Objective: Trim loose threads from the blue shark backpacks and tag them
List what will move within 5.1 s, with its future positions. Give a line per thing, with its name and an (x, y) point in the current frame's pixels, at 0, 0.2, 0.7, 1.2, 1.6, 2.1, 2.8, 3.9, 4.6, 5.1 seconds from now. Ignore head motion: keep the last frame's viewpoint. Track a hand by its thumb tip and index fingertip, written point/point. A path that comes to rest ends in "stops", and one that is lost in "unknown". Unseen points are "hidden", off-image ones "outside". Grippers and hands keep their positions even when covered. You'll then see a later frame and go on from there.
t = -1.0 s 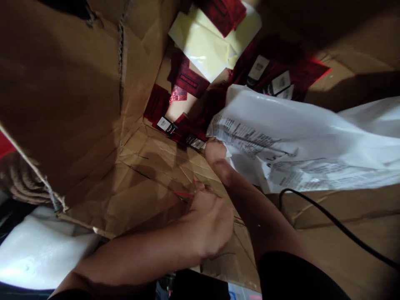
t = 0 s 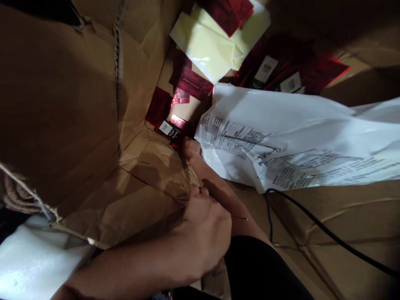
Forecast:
red foil hang tag set with card: (189, 222) (192, 236) outside hidden outside outside hidden hidden hidden hidden
red foil hang tag set with card: (181, 140) (184, 144) outside hidden hidden outside hidden hidden hidden hidden
red foil hang tag set with card: (168, 129) hidden hidden hidden hidden hidden hidden (180, 127) (179, 130) (177, 131)
left hand: (215, 219)/(213, 206) (217, 214)/(213, 209) outside unknown

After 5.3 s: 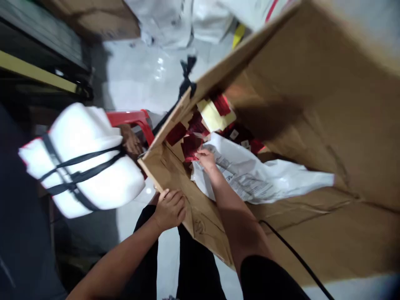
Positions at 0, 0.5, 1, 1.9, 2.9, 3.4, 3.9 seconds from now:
red foil hang tag set with card: (191, 148) outside outside outside hidden hidden hidden
left hand: (185, 208)/(187, 199) outside outside outside outside outside outside
right hand: (195, 153)/(196, 154) outside unknown

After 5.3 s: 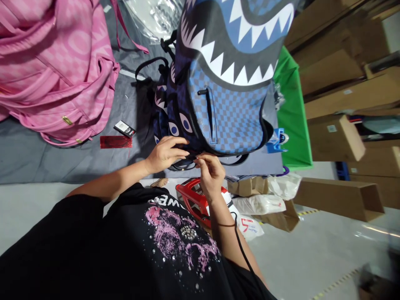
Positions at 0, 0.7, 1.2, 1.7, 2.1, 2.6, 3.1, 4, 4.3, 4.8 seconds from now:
red foil hang tag set with card: (235, 142) (235, 142) (235, 142) (235, 142) (235, 142) (235, 142) (235, 142) (235, 142) (235, 142) (225, 140)
left hand: (185, 156)/(188, 155) (189, 159)/(191, 159) (182, 158)/(184, 157) (185, 159)/(185, 161) (188, 161)/(184, 160) (190, 166)/(186, 165) (192, 170)/(188, 167) (191, 168)/(191, 165) (188, 167)/(188, 164) (190, 169)/(189, 166)
right hand: (200, 160)/(196, 160) (197, 161)/(194, 162) (192, 161)/(189, 163) (190, 157)/(189, 160) (192, 159)/(191, 156) (195, 163)/(194, 164) (199, 167)/(195, 167) (208, 176)/(199, 172) (236, 157)/(230, 154) (229, 149)/(226, 148)

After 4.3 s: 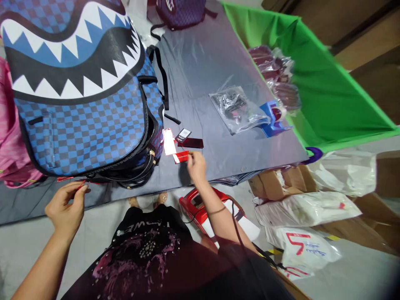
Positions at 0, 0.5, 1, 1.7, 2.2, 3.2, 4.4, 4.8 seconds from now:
red foil hang tag set with card: (189, 141) (188, 141) (195, 134) (93, 218) (68, 200) (86, 179) (92, 187) (101, 169)
left hand: (86, 188)/(83, 185) (86, 190)/(84, 187) (90, 191)/(85, 186) (100, 214)/(110, 211) (87, 189)/(97, 188) (106, 169)/(114, 169) (98, 177)/(106, 173) (100, 180)/(105, 168)
right hand: (185, 159)/(182, 157) (195, 150)/(194, 149) (215, 133)/(213, 129) (98, 213)/(96, 213) (107, 187)/(114, 173) (119, 176)/(127, 168) (110, 173)/(111, 173) (114, 173)/(114, 172)

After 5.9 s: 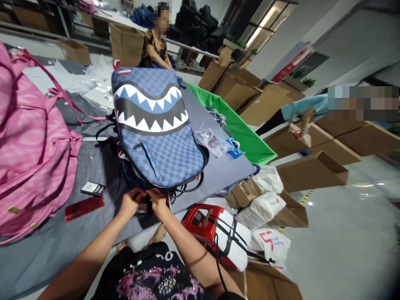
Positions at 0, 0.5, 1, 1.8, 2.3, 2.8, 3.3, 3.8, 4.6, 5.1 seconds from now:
red foil hang tag set with card: (143, 206) (141, 204) (144, 201) (144, 203) (167, 200) (167, 199) (165, 194) (162, 195) (162, 203) (162, 203)
red foil hang tag set with card: (86, 204) (86, 204) (86, 204) (86, 204) (86, 204) (86, 204) (86, 204) (86, 204) (86, 204) (75, 209)
left hand: (145, 194)/(144, 195) (145, 197)/(144, 199) (143, 200)/(143, 200) (144, 200)/(146, 199) (145, 200)/(146, 199) (144, 199)/(146, 197) (146, 200)/(148, 198) (146, 200)/(149, 197) (97, 214)/(107, 208) (105, 205)/(107, 207)
right hand: (153, 197)/(144, 192) (149, 197)/(143, 199) (149, 199)/(145, 202) (148, 197)/(147, 200) (147, 197)/(148, 198) (147, 196)/(149, 196) (149, 197)/(151, 197) (151, 198)/(153, 199) (138, 210)/(136, 205) (149, 219)/(151, 212)

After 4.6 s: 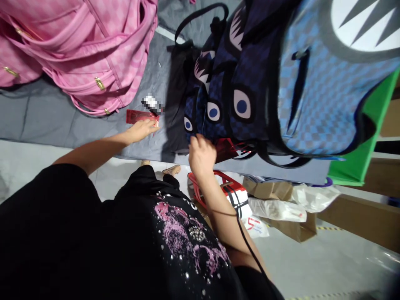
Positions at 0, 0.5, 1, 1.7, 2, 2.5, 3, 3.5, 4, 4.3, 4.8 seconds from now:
red foil hang tag set with card: (143, 115) (133, 116) (132, 119) (165, 134) (173, 146) (172, 148) (179, 150) (177, 155) stops
left hand: (149, 130)/(157, 131) (156, 127)/(157, 130) (158, 127)/(157, 128) (188, 145)/(187, 147) (178, 132)/(181, 132) (174, 135)/(176, 135) (184, 142)/(186, 142) (186, 146)/(188, 149) (186, 150)/(187, 151) (185, 150)/(184, 149) (182, 147)/(182, 150)
right hand: (193, 149)/(191, 143) (192, 160)/(195, 155) (194, 152)/(196, 147) (194, 151)/(192, 150) (197, 153)/(194, 153) (198, 153)/(195, 153) (197, 150)/(193, 148) (193, 153)/(186, 150) (192, 152)/(186, 152) (189, 152)/(185, 152) (187, 149)/(186, 145)

